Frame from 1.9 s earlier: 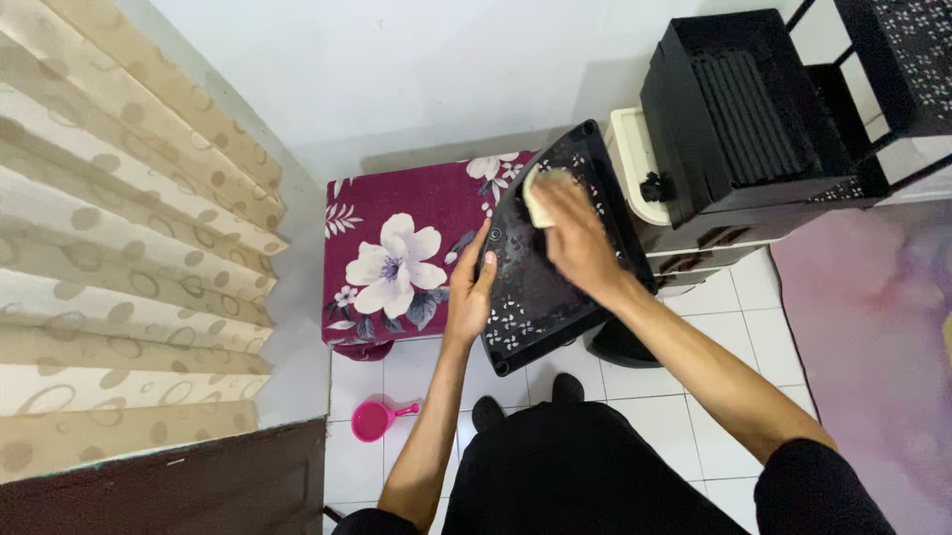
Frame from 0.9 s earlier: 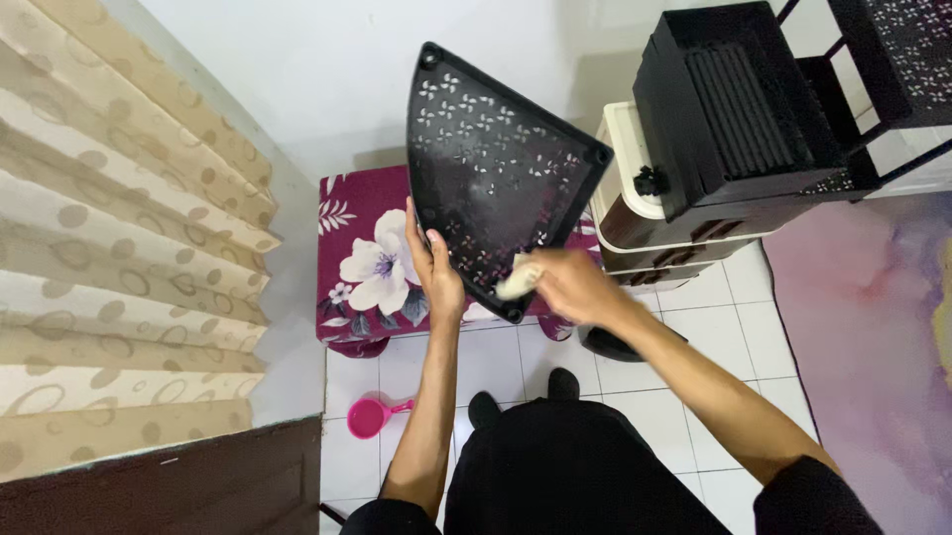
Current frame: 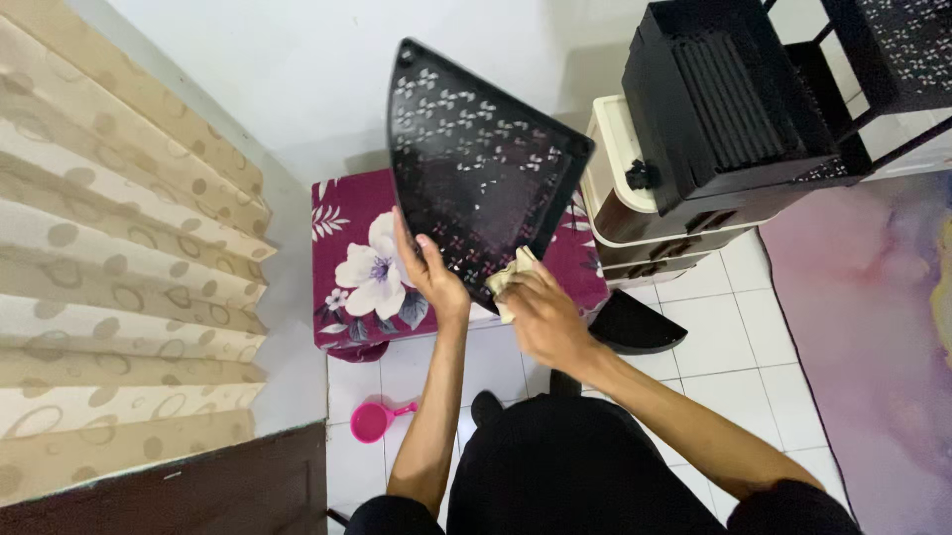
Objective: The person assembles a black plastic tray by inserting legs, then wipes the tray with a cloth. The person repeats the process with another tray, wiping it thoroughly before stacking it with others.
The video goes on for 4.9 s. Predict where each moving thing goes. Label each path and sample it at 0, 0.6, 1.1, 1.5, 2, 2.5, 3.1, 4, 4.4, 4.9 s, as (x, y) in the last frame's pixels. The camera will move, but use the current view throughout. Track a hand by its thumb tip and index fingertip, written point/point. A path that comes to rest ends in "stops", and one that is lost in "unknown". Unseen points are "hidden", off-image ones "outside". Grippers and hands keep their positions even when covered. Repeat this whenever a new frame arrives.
black perforated corner tray: (479, 171) (482, 195) (475, 260) (481, 247) (486, 259) (478, 259) (503, 261) (578, 257) (564, 259) (550, 255)
pale yellow cloth: (513, 278) (553, 202) (521, 207) (539, 184) (524, 181) (531, 186) (547, 188) (530, 179) (530, 176) (555, 189)
left hand: (423, 236)/(398, 211) (457, 260)/(420, 243) (422, 242)/(422, 223) (440, 281)/(405, 221) (455, 306)/(414, 249) (449, 310)/(409, 258) (423, 287)/(371, 265) (514, 290)/(486, 222) (501, 294)/(478, 227) (497, 296)/(473, 231)
right hand: (522, 298)/(504, 284) (550, 209)/(550, 192) (538, 212)/(512, 195) (557, 211)/(543, 178) (547, 204)/(525, 170) (543, 207)/(535, 188) (561, 189)/(555, 174) (530, 201)/(516, 162) (534, 201)/(527, 161) (556, 205)/(565, 182)

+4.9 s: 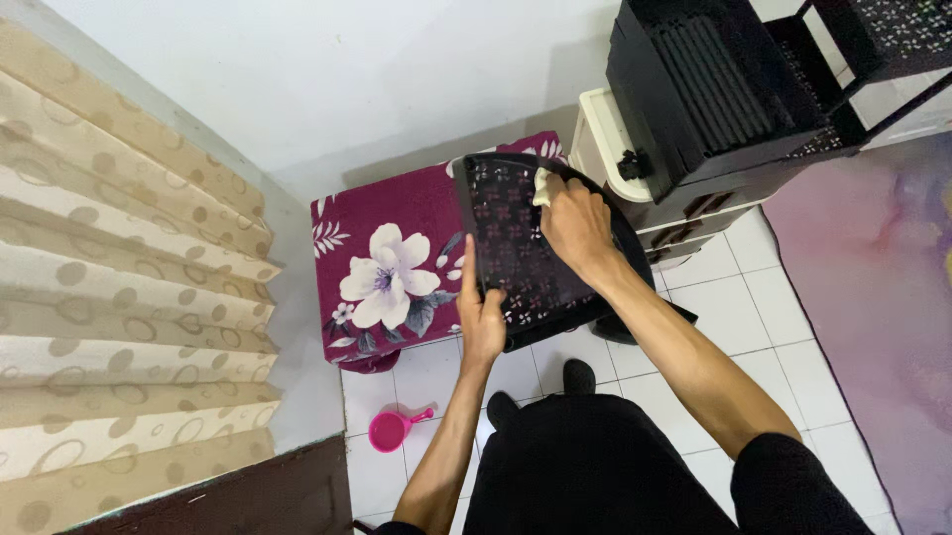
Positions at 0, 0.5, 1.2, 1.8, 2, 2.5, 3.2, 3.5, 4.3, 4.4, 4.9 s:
black perforated corner tray: (544, 253) (567, 248) (527, 232) (469, 212) (475, 211) (462, 230) (478, 238) (492, 257) (486, 251) stops
pale yellow cloth: (544, 187) (515, 189) (528, 159) (532, 229) (520, 254) (502, 252) (495, 252) (513, 255) (519, 237) (517, 246) (512, 265)
left hand: (496, 297)/(467, 235) (499, 258)/(481, 223) (475, 247)/(449, 213) (426, 246)/(402, 226) (438, 242)/(413, 224) (431, 258)/(410, 248) (442, 258)/(427, 245) (461, 256)/(455, 234) (446, 294)/(442, 285) (445, 295)/(437, 283) (431, 270)/(429, 263)
right hand: (547, 203)/(554, 180) (512, 214)/(498, 185) (545, 190)/(521, 150) (543, 259)/(525, 222) (528, 270)/(510, 248) (509, 255)/(505, 244) (508, 274)/(489, 264) (523, 248)/(520, 239) (532, 231)/(534, 227) (529, 240)/(531, 238) (527, 267)/(526, 267)

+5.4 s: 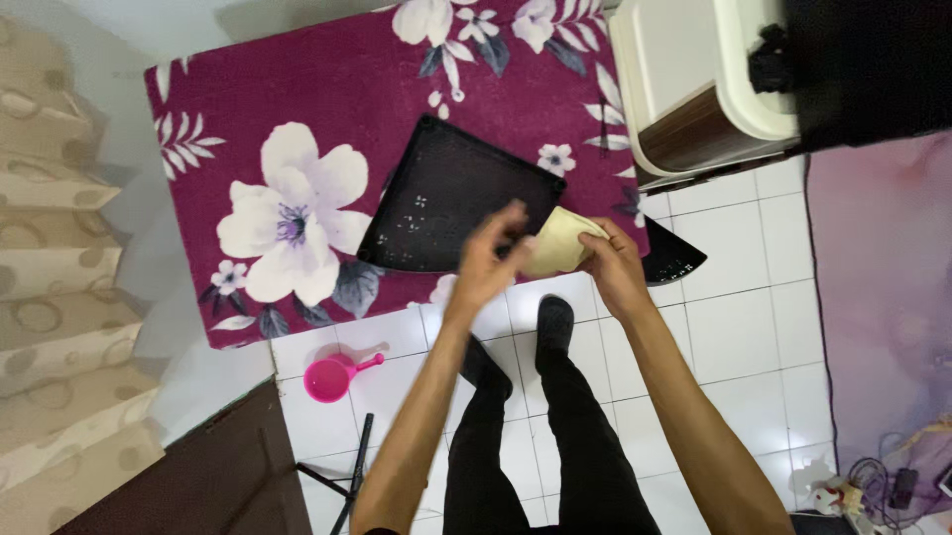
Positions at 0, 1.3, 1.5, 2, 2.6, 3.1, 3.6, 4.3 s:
pale yellow cloth: (562, 244) (609, 220) (609, 220) (601, 225) (635, 257) (847, 318) outside outside
left hand: (529, 241)/(517, 208) (433, 275)/(436, 264) (424, 273)/(428, 261) (560, 274)/(558, 257) (619, 268)/(650, 208) (766, 283)/(752, 270) outside/(949, 279) (920, 69)/outside
right hand: (583, 233)/(573, 223) (536, 239)/(526, 224) (528, 239)/(524, 227) (618, 231)/(624, 212) (649, 246)/(654, 236) (876, 261)/(906, 226) outside outside

